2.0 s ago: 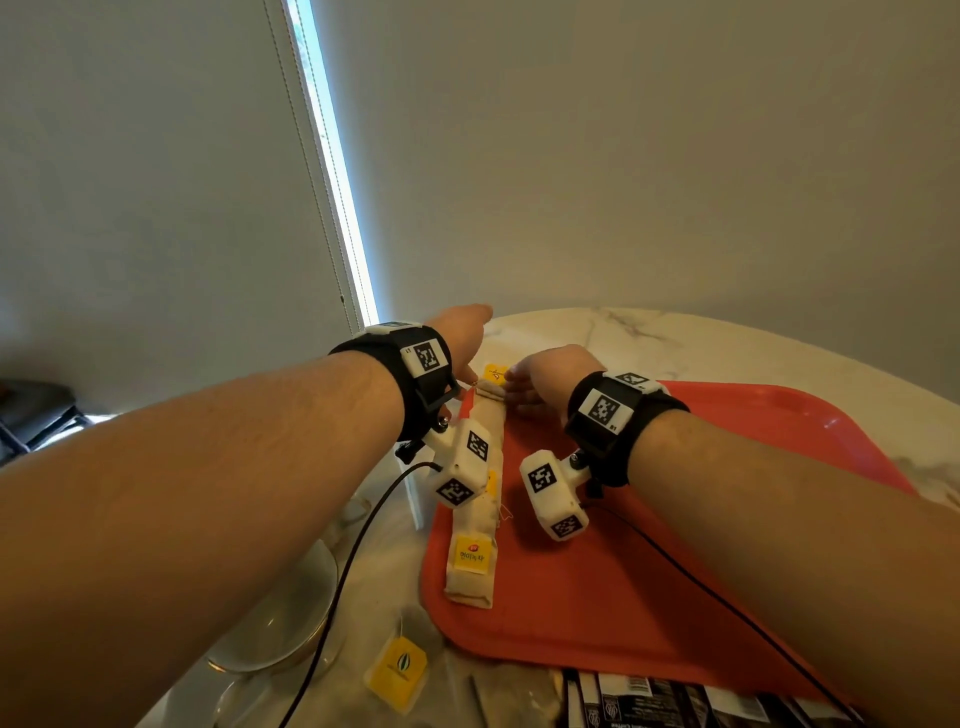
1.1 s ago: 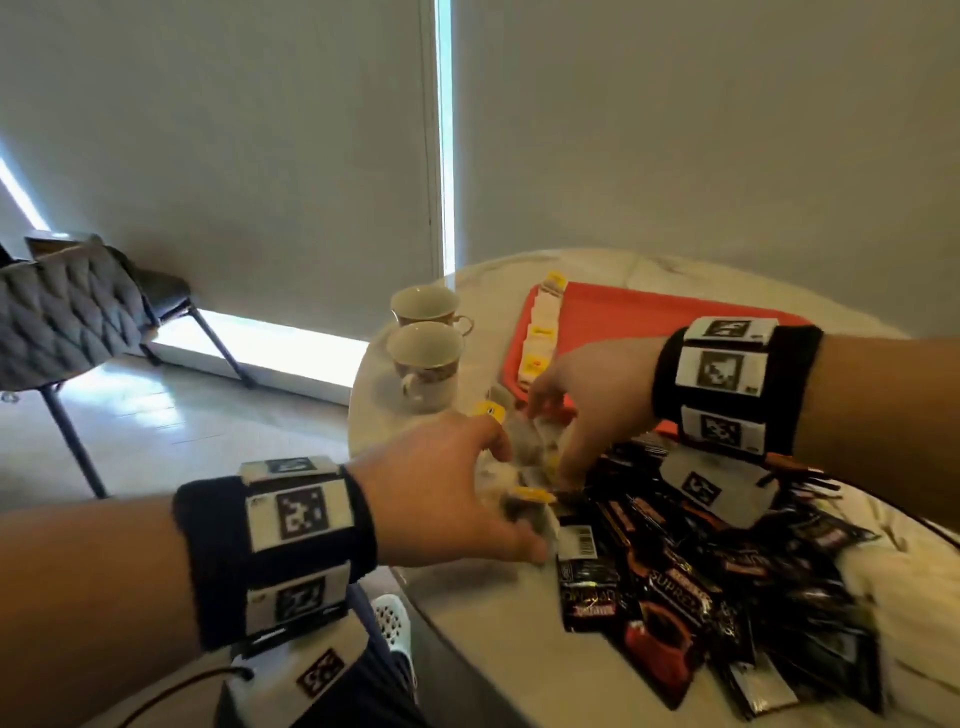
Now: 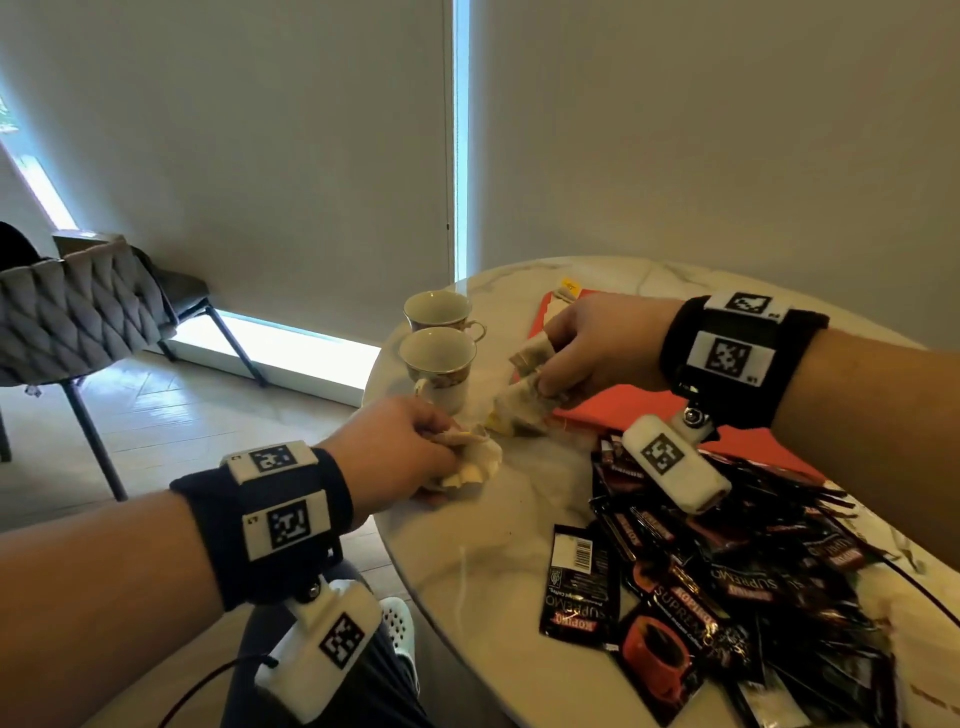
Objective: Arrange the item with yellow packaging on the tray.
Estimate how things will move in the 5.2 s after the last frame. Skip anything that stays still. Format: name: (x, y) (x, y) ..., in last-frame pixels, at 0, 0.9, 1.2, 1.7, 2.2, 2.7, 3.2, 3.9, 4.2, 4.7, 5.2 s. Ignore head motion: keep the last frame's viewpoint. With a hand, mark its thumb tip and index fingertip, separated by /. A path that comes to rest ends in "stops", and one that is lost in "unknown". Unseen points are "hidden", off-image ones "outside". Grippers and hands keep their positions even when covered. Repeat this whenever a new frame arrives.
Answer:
bunch of yellow-tagged tea bags: (471, 456) (469, 452) (456, 441) (441, 453) (452, 435) (560, 299) (596, 317) (578, 299) (573, 306) (569, 300) (566, 300)
yellow-tagged tea bag: (513, 415) (513, 415) (513, 415) (518, 422) (506, 388) (632, 274) (620, 290) (623, 286) (632, 290) (616, 297) (616, 266)
left hand: (459, 468)/(467, 446) (482, 408)/(494, 398) (453, 458)/(466, 416) (446, 438)/(459, 432) (476, 405)/(462, 403) (570, 280)/(564, 269) (603, 269)/(610, 284) (591, 288)/(579, 273) (578, 298)/(572, 279) (583, 289)/(568, 278) (579, 287)/(563, 278)
right hand: (544, 391)/(543, 382) (471, 419)/(449, 395) (511, 397)/(492, 378) (508, 422)/(496, 408) (498, 384)/(492, 381) (632, 260)/(626, 258) (608, 283)/(617, 277) (629, 269)/(630, 268) (622, 278)/(625, 269) (601, 304)/(609, 297) (639, 255)/(635, 254)

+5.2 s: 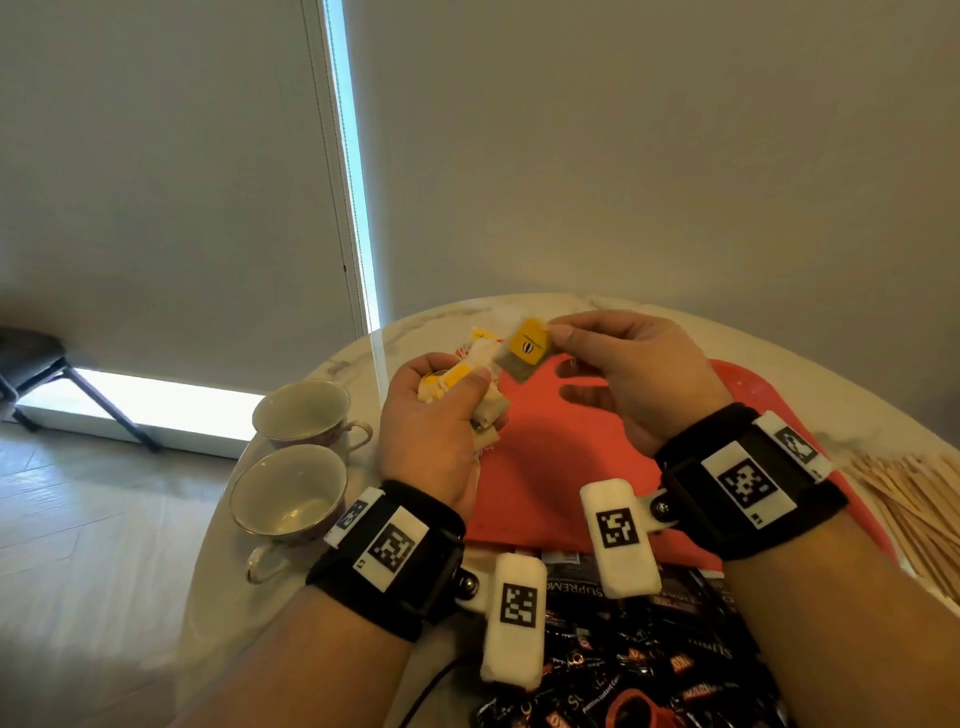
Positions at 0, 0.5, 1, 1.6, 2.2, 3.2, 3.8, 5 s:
bunch of yellow-tagged tea bags: (468, 390) (456, 386) (443, 387) (435, 387) (443, 389) (447, 402) (459, 403) (436, 391)
yellow-tagged tea bag: (525, 348) (525, 341) (477, 345) (480, 361) hidden (473, 363) stops
white tea bag: (485, 354) (475, 359) (463, 359) (451, 358) (466, 361) (515, 348) (495, 352) (472, 382)
left hand: (483, 372)/(462, 362) (473, 365)/(456, 357) (474, 353)/(443, 352) (449, 362)/(425, 356) (459, 374)/(437, 362) (454, 380)/(442, 360) (476, 342)/(473, 364) (447, 360)/(445, 363)
right hand: (551, 332)/(546, 333) (532, 303)/(531, 318) (489, 357)/(485, 312) (488, 360)/(493, 350) (485, 345)/(491, 354) (528, 331)/(516, 332) (489, 354)/(490, 296) (481, 391)/(485, 378)

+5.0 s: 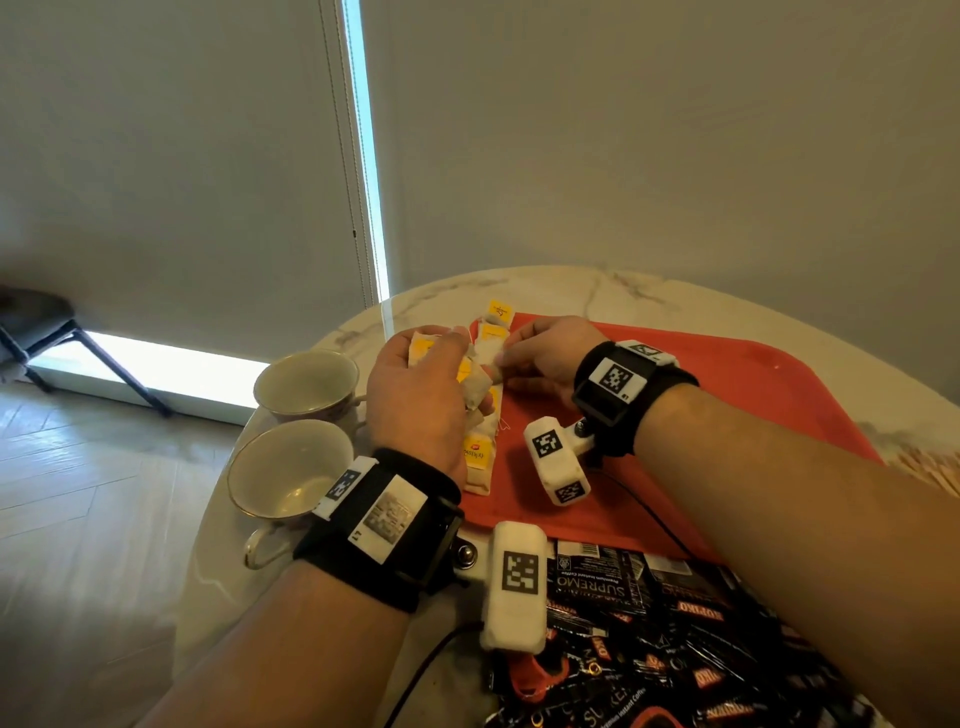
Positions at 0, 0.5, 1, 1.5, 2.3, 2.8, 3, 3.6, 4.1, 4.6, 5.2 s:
bunch of yellow-tagged tea bags: (451, 366) (466, 379) (464, 398) (453, 363) (442, 351) (441, 354) (442, 355) (453, 367) (463, 378) (455, 355) (468, 352)
yellow-tagged tea bag: hidden (461, 368) (475, 357) (513, 325) (497, 300) (510, 343) (492, 350) (492, 358) stops
yellow-tagged tea bag: hidden hidden hidden hidden hidden hidden hidden hidden (483, 403) (482, 388) (510, 354)
left hand: (464, 333)/(463, 336) (421, 309)/(457, 340) (411, 285)/(447, 331) (497, 339)/(488, 344) (470, 311)/(473, 322) (456, 308)/(464, 328) (458, 309)/(464, 328) (453, 316)/(463, 337) (445, 309)/(499, 336) (469, 346)/(471, 327) (470, 345)/(479, 314)
right hand: (498, 368)/(504, 354) (487, 330)/(504, 340) (486, 365)/(503, 352) (505, 325)/(507, 317) (506, 317)/(508, 283) (517, 358)/(533, 341) (499, 363)/(509, 354) (511, 351)/(507, 364) (481, 388)/(481, 364) (485, 397)/(489, 358) (510, 366)/(517, 321)

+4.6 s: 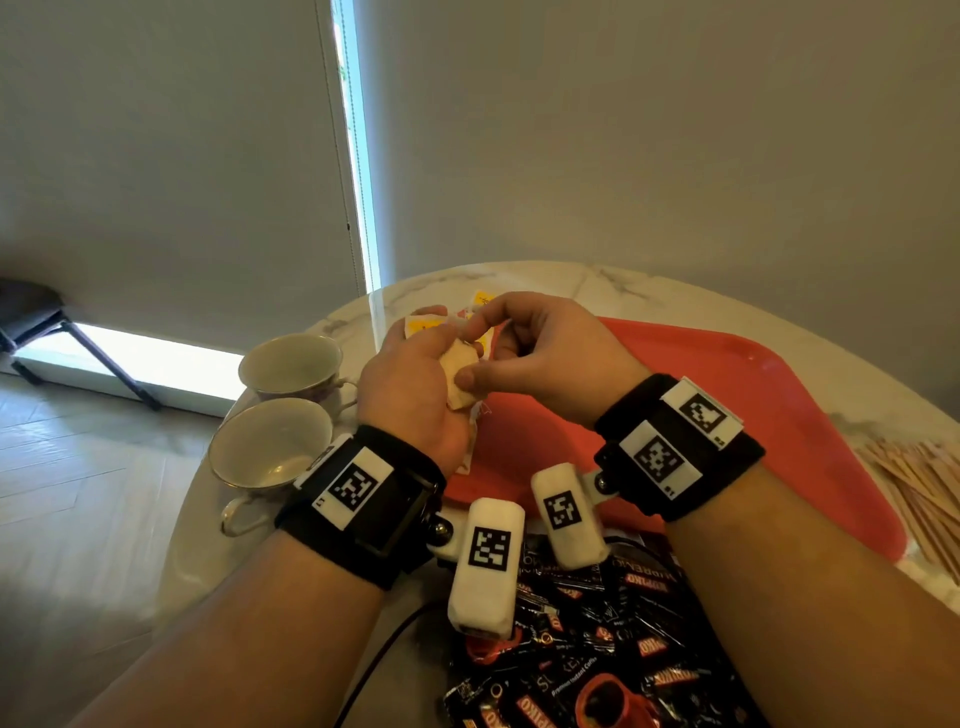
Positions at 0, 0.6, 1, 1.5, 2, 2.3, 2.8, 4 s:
bunch of yellow-tagged tea bags: (437, 339) (449, 336) (433, 332) (466, 346) (448, 333) (429, 330) (403, 315) (442, 357)
yellow-tagged tea bag: (462, 371) (490, 338) (505, 319) (503, 331) (504, 312) (516, 268) (495, 350) hidden
left hand: (450, 331)/(452, 312) (451, 329)/(460, 300) (431, 327)/(437, 296) (477, 321)/(489, 313) (505, 330)/(480, 318) (468, 312)/(453, 305) (436, 288)/(425, 286) (435, 293)/(448, 309)
right hand: (463, 378)/(468, 341) (489, 350)/(497, 306) (510, 332)/(509, 305) (485, 317)/(490, 329) (515, 301)/(523, 259) (526, 290)/(543, 246) (505, 368)/(518, 347) (481, 329)/(488, 331)

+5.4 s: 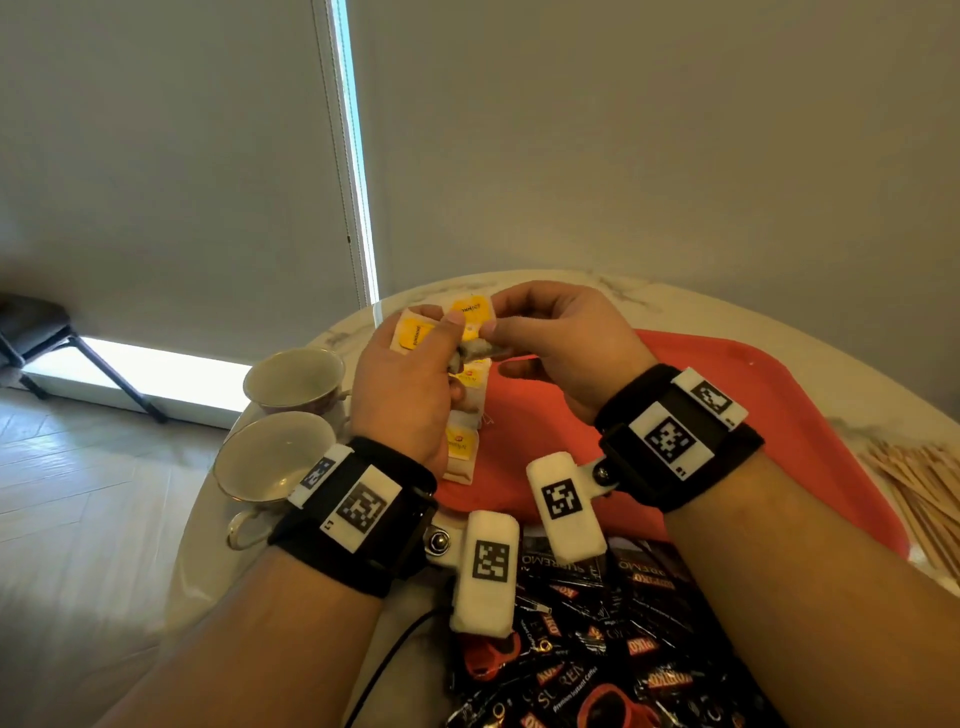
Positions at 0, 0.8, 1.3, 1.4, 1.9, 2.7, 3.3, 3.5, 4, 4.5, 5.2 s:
bunch of yellow-tagged tea bags: (422, 336) (432, 338) (436, 343) (443, 347) (451, 349) (436, 343) (401, 334) (396, 334) (431, 329) (361, 289) (378, 322)
yellow-tagged tea bag: (473, 324) (466, 415) (463, 402) stops
yellow-tagged tea bag: hidden (450, 339) (454, 339) (464, 340) (478, 343) (485, 325) (487, 294) (512, 308) (494, 314) (486, 381) (452, 436)
left hand: (452, 313)/(450, 317) (424, 333)/(442, 311) (429, 338)/(443, 316) (437, 340)/(454, 315) (447, 346)/(467, 307) (471, 310)/(487, 334) (441, 296)/(458, 321) (434, 300)/(454, 322) (497, 313)/(503, 313) (403, 271)/(409, 268) (377, 296)/(399, 286)
right hand: (483, 329)/(485, 318) (477, 415)/(485, 402) (488, 379)/(498, 382) (505, 339)/(510, 346) (498, 341)/(512, 338) (516, 315)/(504, 303) (510, 276)/(514, 277) (526, 279)/(521, 284) (502, 284)/(506, 284) (503, 395)/(525, 363) (468, 439)/(488, 425)

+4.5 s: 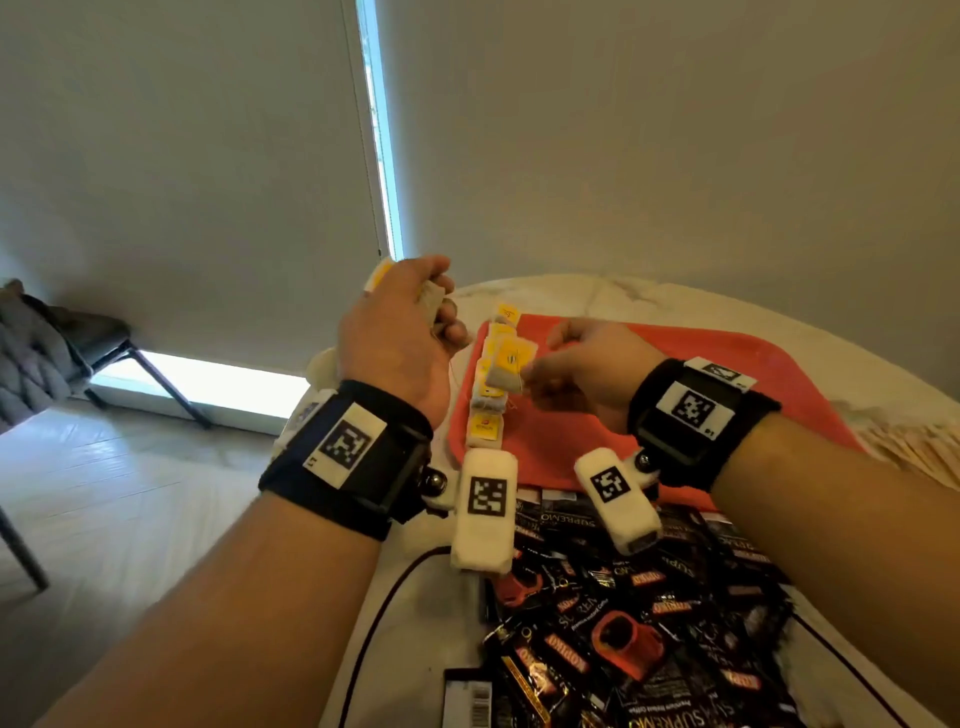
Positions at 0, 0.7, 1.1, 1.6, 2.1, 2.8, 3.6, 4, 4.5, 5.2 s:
bunch of yellow-tagged tea bags: (406, 288) (420, 314) (435, 322) (401, 320) (403, 290) (427, 286) (414, 275) (418, 280) (428, 292) (428, 288)
yellow-tagged tea bag: (510, 363) (482, 413) stops
white tea bag: hidden hidden (483, 343) (554, 276) (490, 298) (480, 346) (482, 428) stops
left hand: (440, 272)/(445, 269) (420, 293)/(437, 284) (436, 296)/(459, 279) (409, 299)/(420, 286) (469, 275)/(470, 296) (478, 308)/(475, 318) (459, 307)/(453, 307) (464, 313)/(456, 309) (472, 328)/(469, 328) (472, 327)/(466, 326)
right hand: (525, 377)/(544, 349) (495, 418)/(513, 405) (491, 359)/(480, 336) (545, 298)/(560, 281) (502, 328)/(507, 310) (498, 359)/(515, 336) (493, 444)/(507, 426) (494, 447)/(496, 439) (501, 449)/(499, 438) (500, 433)/(500, 433)

